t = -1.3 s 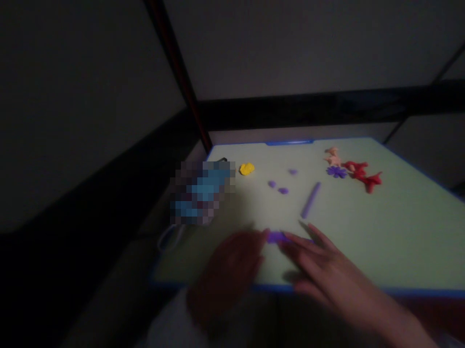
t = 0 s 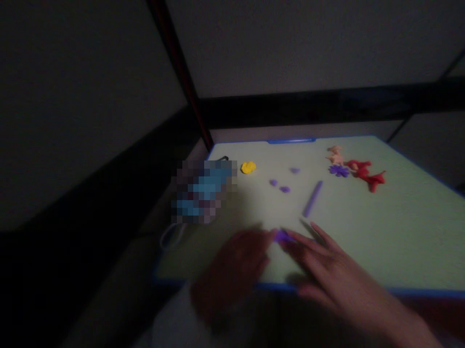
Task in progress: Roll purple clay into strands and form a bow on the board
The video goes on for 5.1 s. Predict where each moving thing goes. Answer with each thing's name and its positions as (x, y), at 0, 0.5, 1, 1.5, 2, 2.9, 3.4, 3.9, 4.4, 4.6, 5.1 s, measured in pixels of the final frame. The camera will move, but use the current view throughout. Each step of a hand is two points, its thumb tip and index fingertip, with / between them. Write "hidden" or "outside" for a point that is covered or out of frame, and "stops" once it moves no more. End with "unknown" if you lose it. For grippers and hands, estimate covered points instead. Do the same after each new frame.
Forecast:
left hand: (266, 258)/(279, 236) (266, 257)/(278, 236) (264, 254)/(274, 233) (261, 240)/(265, 230) (272, 259)/(273, 237) (277, 267)/(278, 235) (272, 261)/(272, 236) (270, 257)/(268, 231) (275, 265)/(276, 237) (279, 268)/(275, 229) (279, 267)/(277, 230)
right hand: (294, 285)/(283, 250) (298, 283)/(285, 249) (296, 288)/(282, 247) (324, 250)/(316, 243) (319, 243)/(312, 241) (320, 247)/(309, 236) (293, 265)/(284, 245) (286, 267)/(273, 242) (323, 254)/(312, 240) (323, 254)/(313, 242) (325, 251)/(315, 240)

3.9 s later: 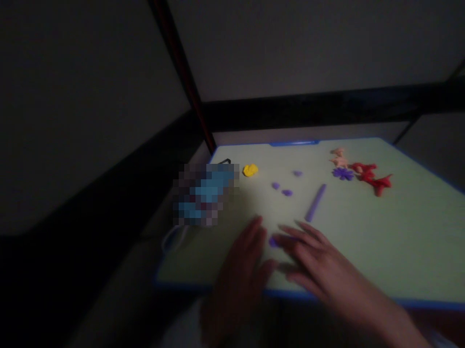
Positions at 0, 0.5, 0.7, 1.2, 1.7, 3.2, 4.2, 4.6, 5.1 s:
tapered purple clay strand: (275, 242) (287, 241) (287, 241) (288, 240) (287, 239) (283, 217) (294, 218) (293, 219) (291, 226)
left hand: (272, 262)/(270, 234) (277, 269)/(278, 240) (281, 273)/(277, 233) (280, 271)/(279, 233) (270, 247)/(272, 224) (279, 218)/(284, 207) (292, 213)/(296, 204) (286, 206)/(285, 206) (287, 210)/(280, 229)
right hand: (287, 272)/(275, 246) (326, 259)/(315, 244) (326, 259)/(316, 247) (329, 256)/(318, 245) (318, 245)/(318, 250) (304, 217)/(300, 212) (286, 208)/(289, 213) (284, 210)/(291, 214) (281, 222)/(292, 219)

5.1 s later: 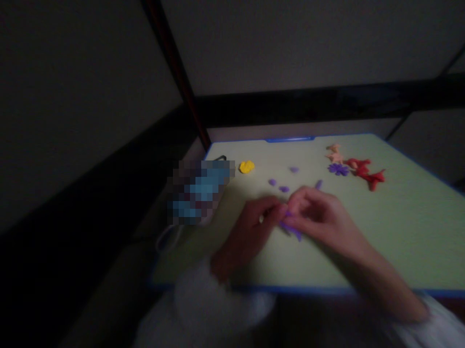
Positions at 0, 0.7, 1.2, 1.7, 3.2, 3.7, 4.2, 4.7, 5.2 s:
tapered purple clay strand: (290, 223) (288, 217) (286, 217) (285, 217) (292, 232) (292, 231) (292, 231) (282, 235) (280, 238)
left hand: (286, 207)/(278, 226) (279, 200)/(272, 223) (275, 196)/(271, 223) (276, 196)/(270, 217) (284, 230)/(284, 224) (290, 234)/(285, 226) (289, 235)/(285, 226) (279, 240)/(279, 226) (262, 244)/(267, 226)
right hand: (280, 219)/(291, 216) (281, 220)/(294, 209) (281, 218)/(293, 210) (280, 219)/(291, 209) (292, 241)/(290, 228) (292, 239)/(289, 234) (292, 237)/(289, 232) (289, 240)/(285, 237) (299, 238)/(292, 237)

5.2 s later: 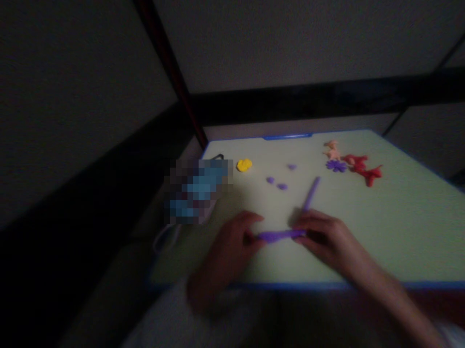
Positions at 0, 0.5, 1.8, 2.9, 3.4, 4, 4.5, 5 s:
tapered purple clay strand: (278, 235) (273, 237) (275, 236) (280, 236) (299, 234) (291, 234) (291, 235) (286, 235)
left hand: (261, 242)/(266, 223) (271, 244)/(273, 230) (270, 265)/(270, 223) (261, 262)/(272, 235) (292, 262)/(302, 231) (287, 257)/(295, 224) (282, 250)/(292, 221) (278, 245)/(288, 219)
right hand: (297, 235)/(291, 234) (292, 234)/(288, 236) (285, 265)/(276, 240) (319, 259)/(303, 233) (322, 256)/(309, 230) (316, 259)/(306, 236) (315, 271)/(301, 235) (308, 281)/(291, 233)

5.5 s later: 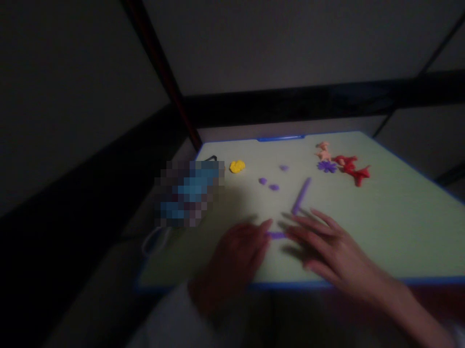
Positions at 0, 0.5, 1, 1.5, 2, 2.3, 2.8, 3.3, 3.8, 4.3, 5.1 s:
left hand: (266, 243)/(276, 224) (266, 243)/(276, 225) (266, 243)/(275, 222) (267, 242)/(274, 218) (267, 247)/(265, 209) (270, 251)/(265, 210) (274, 257)/(269, 213) (275, 262)/(275, 218) (275, 259)/(282, 230) (273, 258)/(281, 230) (272, 257)/(281, 230)
right hand: (299, 269)/(287, 234) (290, 287)/(274, 232) (295, 273)/(282, 231) (293, 285)/(276, 228) (292, 238)/(287, 230) (288, 234)/(289, 240) (290, 233)/(287, 239) (290, 234)/(286, 239) (298, 234)/(293, 233) (298, 231)/(297, 240) (294, 233)/(294, 237)

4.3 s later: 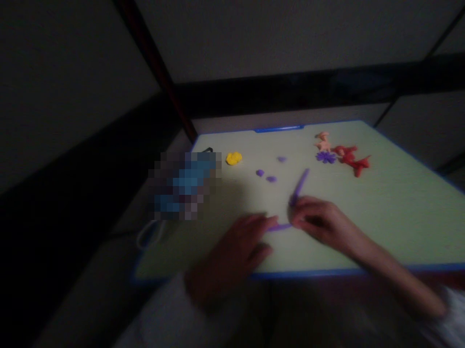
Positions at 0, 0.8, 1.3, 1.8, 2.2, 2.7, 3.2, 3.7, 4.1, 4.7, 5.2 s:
left hand: (269, 250)/(278, 222) (269, 248)/(278, 222) (270, 248)/(278, 222) (269, 249)/(278, 224) (269, 250)/(278, 222) (269, 249)/(277, 223) (285, 270)/(292, 232) (281, 263)/(290, 221) (278, 260)/(287, 222) (253, 220)/(256, 209) (254, 218)/(259, 214)
right hand: (295, 222)/(294, 232) (291, 224)/(291, 228) (286, 230)/(282, 226) (285, 228)/(283, 232) (288, 225)/(287, 232) (289, 226)/(292, 234) (305, 248)/(291, 229) (303, 253)/(289, 227) (306, 247)/(294, 221) (292, 223)/(291, 231) (294, 230)/(289, 230)

